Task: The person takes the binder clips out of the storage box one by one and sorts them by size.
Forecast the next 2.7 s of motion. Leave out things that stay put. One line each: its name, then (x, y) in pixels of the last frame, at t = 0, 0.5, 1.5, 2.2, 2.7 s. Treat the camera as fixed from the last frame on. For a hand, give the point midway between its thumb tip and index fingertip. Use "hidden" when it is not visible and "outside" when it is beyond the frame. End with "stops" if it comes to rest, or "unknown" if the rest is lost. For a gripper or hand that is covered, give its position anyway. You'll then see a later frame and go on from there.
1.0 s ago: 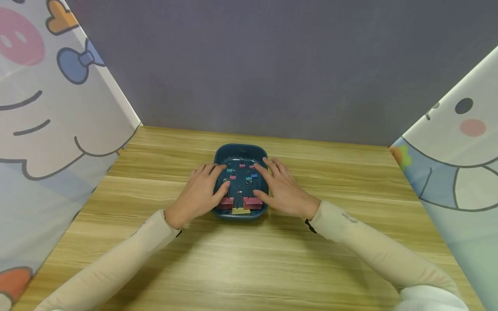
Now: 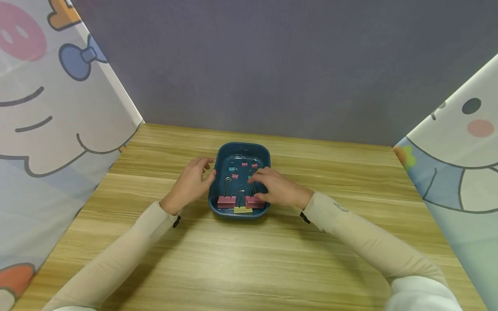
right hand: (251, 192) (251, 196) (252, 206) (253, 207) (252, 198)

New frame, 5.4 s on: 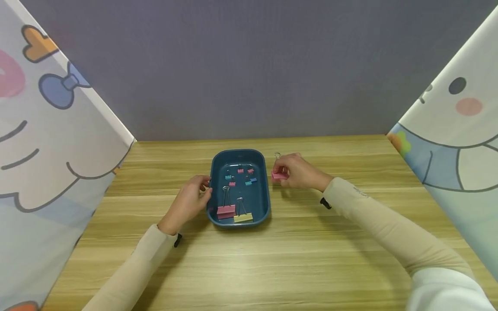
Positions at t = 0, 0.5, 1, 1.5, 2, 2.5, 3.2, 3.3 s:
right hand: (277, 180) (280, 181) (281, 180) (280, 178) (276, 178) (275, 178) (273, 167) (273, 166)

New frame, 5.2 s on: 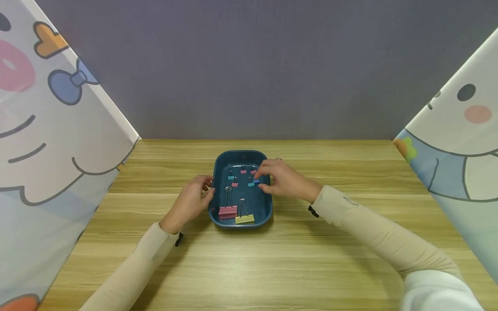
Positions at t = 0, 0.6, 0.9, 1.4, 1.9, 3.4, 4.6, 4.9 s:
yellow binder clip: (244, 219) (244, 219) (244, 219) (244, 219) (244, 219) (243, 218) (244, 213) (246, 208)
right hand: (256, 187) (251, 198) (246, 204) (245, 209) (244, 211) (243, 221) (247, 218) (248, 212)

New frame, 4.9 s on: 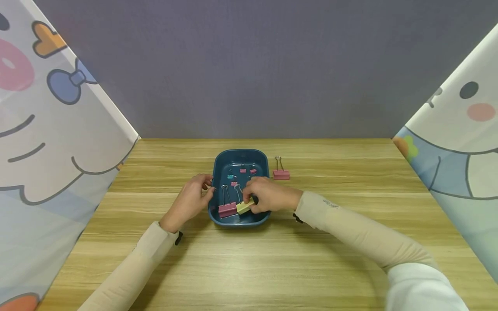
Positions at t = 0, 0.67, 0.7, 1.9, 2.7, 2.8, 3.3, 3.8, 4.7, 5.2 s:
yellow binder clip: (245, 206) (251, 197) (252, 196) (283, 177) (298, 175) stops
right hand: (248, 211) (255, 200) (255, 200) (287, 180) (304, 178) (305, 177) (305, 177) (302, 176) (299, 173) (289, 175)

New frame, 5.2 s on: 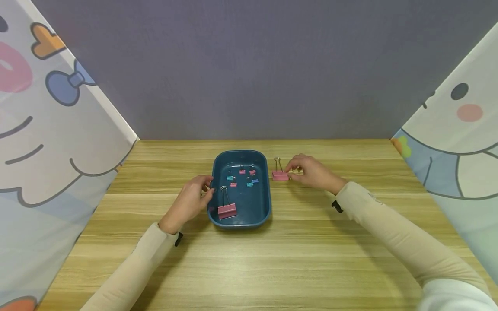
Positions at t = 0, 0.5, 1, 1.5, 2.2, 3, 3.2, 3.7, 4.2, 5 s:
large pink binder clip: (227, 211) (227, 211) (227, 211) (227, 211) (227, 211) (226, 211) (226, 211) (226, 211) (229, 207) (245, 196)
right hand: (288, 176) (276, 181) (261, 193) (252, 195) (234, 205) (228, 215) (228, 215) (228, 215) (231, 211) (249, 200)

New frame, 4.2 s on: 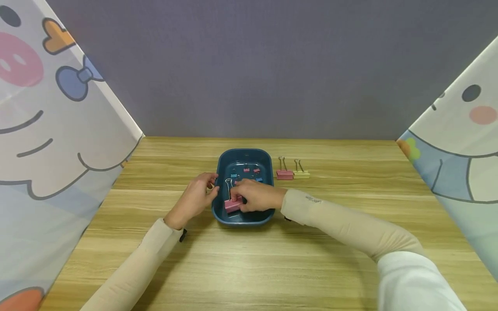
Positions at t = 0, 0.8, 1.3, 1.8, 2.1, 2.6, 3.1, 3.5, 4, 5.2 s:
large pink binder clip: (233, 205) (249, 195) (268, 186) (289, 178) (301, 174) (320, 170) (324, 172) (321, 176) (320, 176) hidden
right hand: (235, 209) (253, 198) (273, 189) (296, 183) (307, 180) (328, 174) (333, 176) (330, 179) (326, 178) (301, 171)

